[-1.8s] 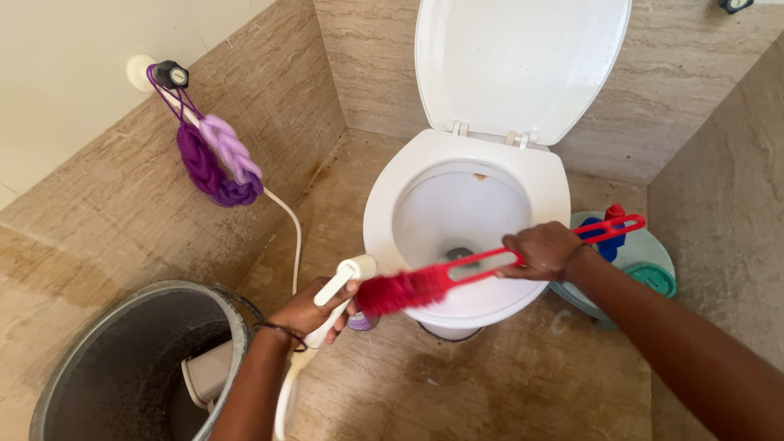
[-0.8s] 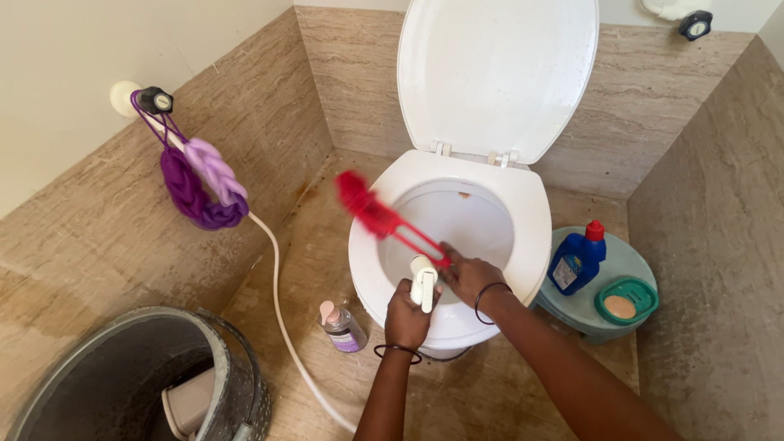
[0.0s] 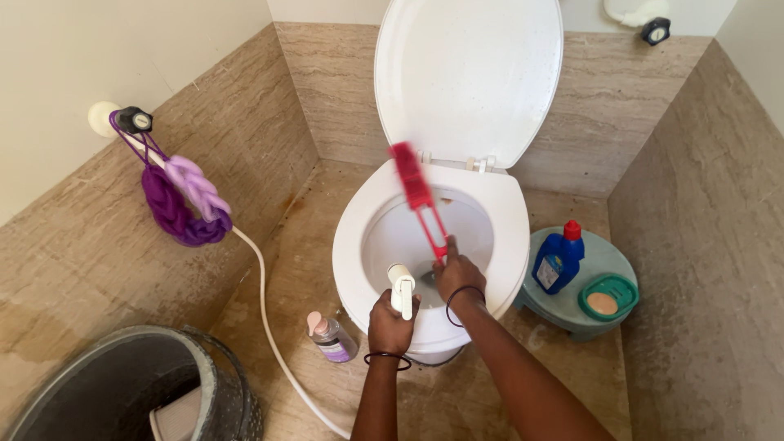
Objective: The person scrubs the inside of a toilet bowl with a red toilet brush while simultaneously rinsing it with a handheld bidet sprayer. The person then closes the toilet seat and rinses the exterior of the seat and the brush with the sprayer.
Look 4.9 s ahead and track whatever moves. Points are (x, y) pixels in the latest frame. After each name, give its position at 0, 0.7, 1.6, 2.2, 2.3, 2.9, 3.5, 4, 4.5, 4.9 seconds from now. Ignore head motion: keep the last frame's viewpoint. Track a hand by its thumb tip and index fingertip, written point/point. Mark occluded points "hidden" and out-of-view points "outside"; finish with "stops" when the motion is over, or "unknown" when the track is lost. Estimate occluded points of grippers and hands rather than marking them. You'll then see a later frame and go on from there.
red toilet brush: (430, 225) (466, 235) (475, 261) (432, 317) (419, 333) (432, 327) (437, 317) (494, 266) (449, 242) (441, 257)
white handheld bidet sprayer: (403, 294) (404, 295) (395, 291) (363, 293) (376, 312) (404, 344) (405, 318) (434, 302) stops
left hand: (419, 298)/(405, 300) (420, 296)/(408, 297) (414, 293)/(407, 295) (386, 332)/(357, 281) (386, 358)/(371, 311) (413, 392)/(377, 378) (427, 351)/(401, 346) (454, 311)/(442, 297) (453, 309)/(436, 312) (471, 337)/(419, 285)
right hand: (432, 264)/(450, 236) (446, 256)/(464, 247) (447, 273)/(462, 269) (419, 324)/(407, 323) (390, 331)/(381, 329) (346, 369)/(341, 365) (432, 329)/(422, 330) (482, 287)/(495, 272) (454, 269)/(470, 241) (442, 281)/(460, 250)

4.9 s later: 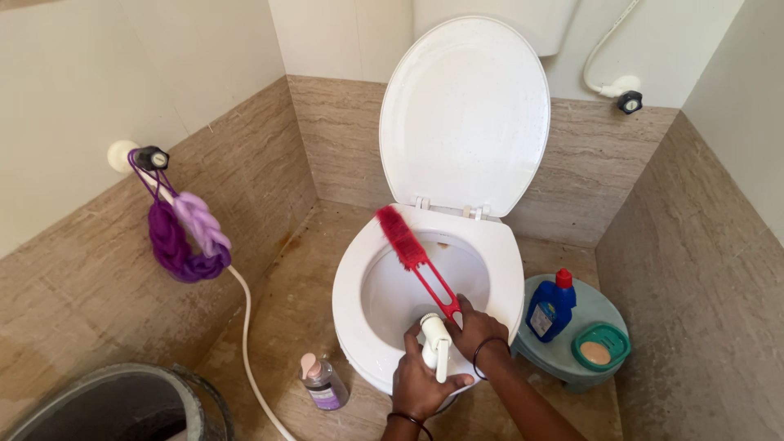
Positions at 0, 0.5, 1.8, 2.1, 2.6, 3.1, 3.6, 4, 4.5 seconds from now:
red toilet brush: (442, 298) (448, 295) (433, 273) (445, 291) (448, 297) stops
white handheld bidet sprayer: (436, 347) (442, 340) (451, 313) (472, 322) (431, 358) (384, 372) (339, 312) (402, 305) (486, 334)
left hand: (474, 378)/(422, 324) (457, 355)/(446, 342) (456, 325)/(453, 308) (474, 321)/(481, 330) (447, 339)/(443, 359) (402, 354)/(391, 378) (348, 302)/(349, 309) (409, 314)/(398, 294) (495, 348)/(485, 322)
right hand: (443, 322)/(460, 292) (460, 337)/(468, 301) (450, 331)/(468, 297) (465, 322)/(460, 339) (454, 318)/(464, 293) (448, 320)/(467, 294) (447, 321)/(468, 296) (447, 319)/(469, 298) (451, 328)/(467, 305)

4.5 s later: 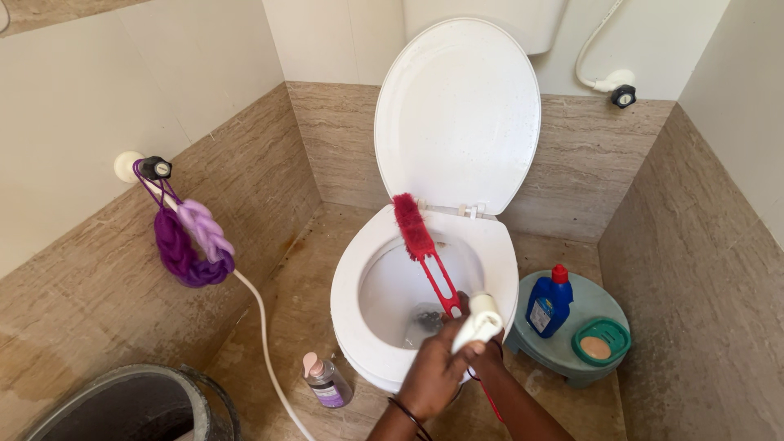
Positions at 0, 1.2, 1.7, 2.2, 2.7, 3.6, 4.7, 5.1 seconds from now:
red toilet brush: (446, 294) (448, 296) (446, 295) (446, 294) (447, 294) (452, 171) (445, 130) (461, 195)
white handheld bidet sprayer: (475, 327) (403, 369) (328, 347) (348, 316) (423, 321) (421, 328) stops
left hand: (484, 340)/(475, 316) (417, 353)/(413, 371) (330, 329)/(338, 342) (349, 314)/(357, 309) (432, 334)/(420, 310) (434, 337)/(422, 339) (437, 348)/(427, 339) (434, 348)/(427, 339)
right hand: (447, 322)/(463, 300) (443, 316)/(464, 292) (442, 317)/(462, 294) (441, 316)/(462, 295) (441, 317)/(462, 294) (464, 243)/(463, 233) (486, 183)/(484, 164) (531, 214)/(512, 196)

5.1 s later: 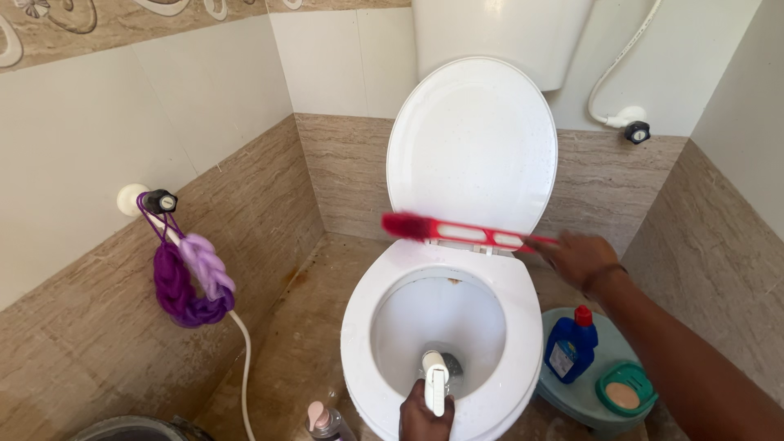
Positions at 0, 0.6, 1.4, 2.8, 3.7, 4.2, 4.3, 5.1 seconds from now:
red toilet brush: (475, 235) (488, 223) (539, 257) (493, 290) (471, 256) (456, 202) (472, 163) (522, 221)
right hand: (549, 256)/(528, 237) (555, 282)/(541, 257) (617, 311)/(602, 282) (477, 326)/(467, 328) (520, 291)/(531, 308) (502, 242)/(508, 228) (512, 219)/(519, 203) (563, 297)/(578, 283)

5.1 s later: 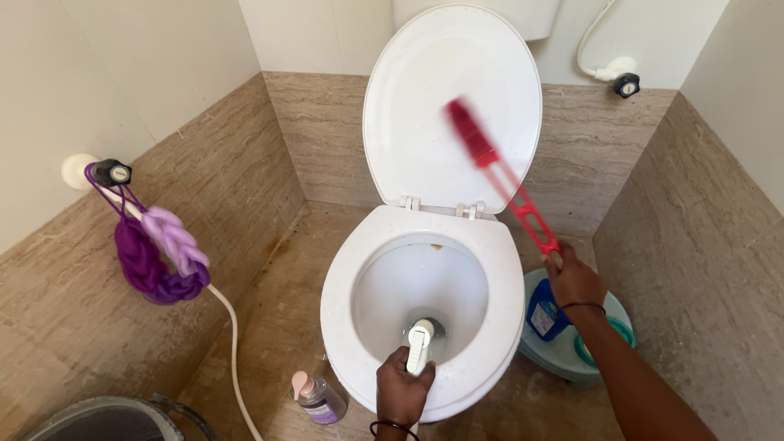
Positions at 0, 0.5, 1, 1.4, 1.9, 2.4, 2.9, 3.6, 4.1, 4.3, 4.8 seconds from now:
red toilet brush: (503, 181) (549, 190) (563, 143) (517, 124) (415, 135) (430, 257) (410, 268) (401, 263) (398, 266) stops
white handheld bidet sprayer: (419, 348) (420, 348) (416, 352) (415, 350) (415, 350) (417, 347) (422, 346) (462, 322) (494, 316) (489, 315) (542, 346)
left hand: (433, 365)/(425, 363) (432, 365)/(424, 365) (431, 368)/(422, 361) (429, 366)/(421, 359) (428, 368)/(421, 361) (432, 364)/(428, 356) (434, 350)/(427, 349) (472, 344)/(469, 324) (514, 349)/(492, 315) (514, 345)/(488, 310) (561, 390)/(537, 351)
right hand: (544, 258)/(560, 243) (600, 266)/(617, 245) (580, 223)/(600, 213) (533, 200)/(550, 191) (455, 189)/(469, 184) (472, 324)/(486, 307) (455, 337)/(465, 309) (452, 344)/(459, 343) (452, 342)/(457, 334) (455, 339)/(457, 331) (488, 327)/(466, 318)

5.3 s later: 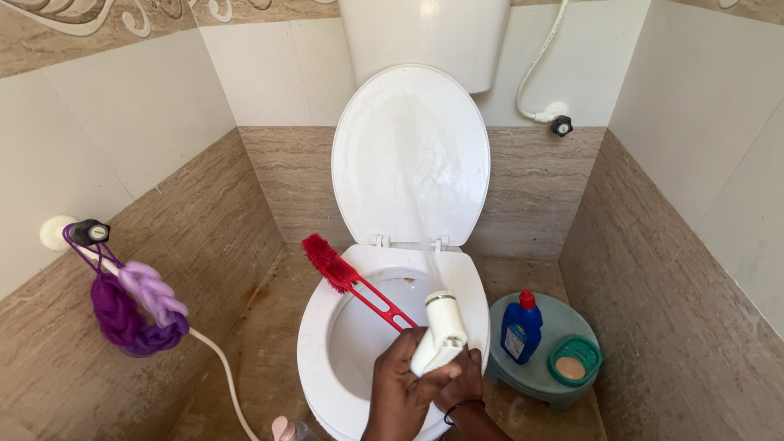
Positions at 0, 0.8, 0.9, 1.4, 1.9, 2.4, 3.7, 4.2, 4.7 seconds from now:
white handheld bidet sprayer: (439, 337) (470, 343) (484, 356) (472, 363) (430, 344) (499, 370) (507, 379) (490, 378) (521, 399)
left hand: (460, 367)/(443, 341) (490, 373)/(470, 351) (503, 394)/(481, 361) (485, 393)/(463, 342) (447, 364)/(427, 350) (512, 412)/(488, 374) (524, 414)/(487, 367) (504, 417)/(478, 365) (533, 431)/(506, 402)
right hand: (428, 367)/(435, 356) (448, 350)/(438, 344) (452, 351)/(441, 345) (441, 352)/(437, 345) (428, 360)/(438, 343) (431, 363)/(442, 344) (425, 367)/(435, 342) (430, 363)/(440, 335) (424, 361)/(432, 333)

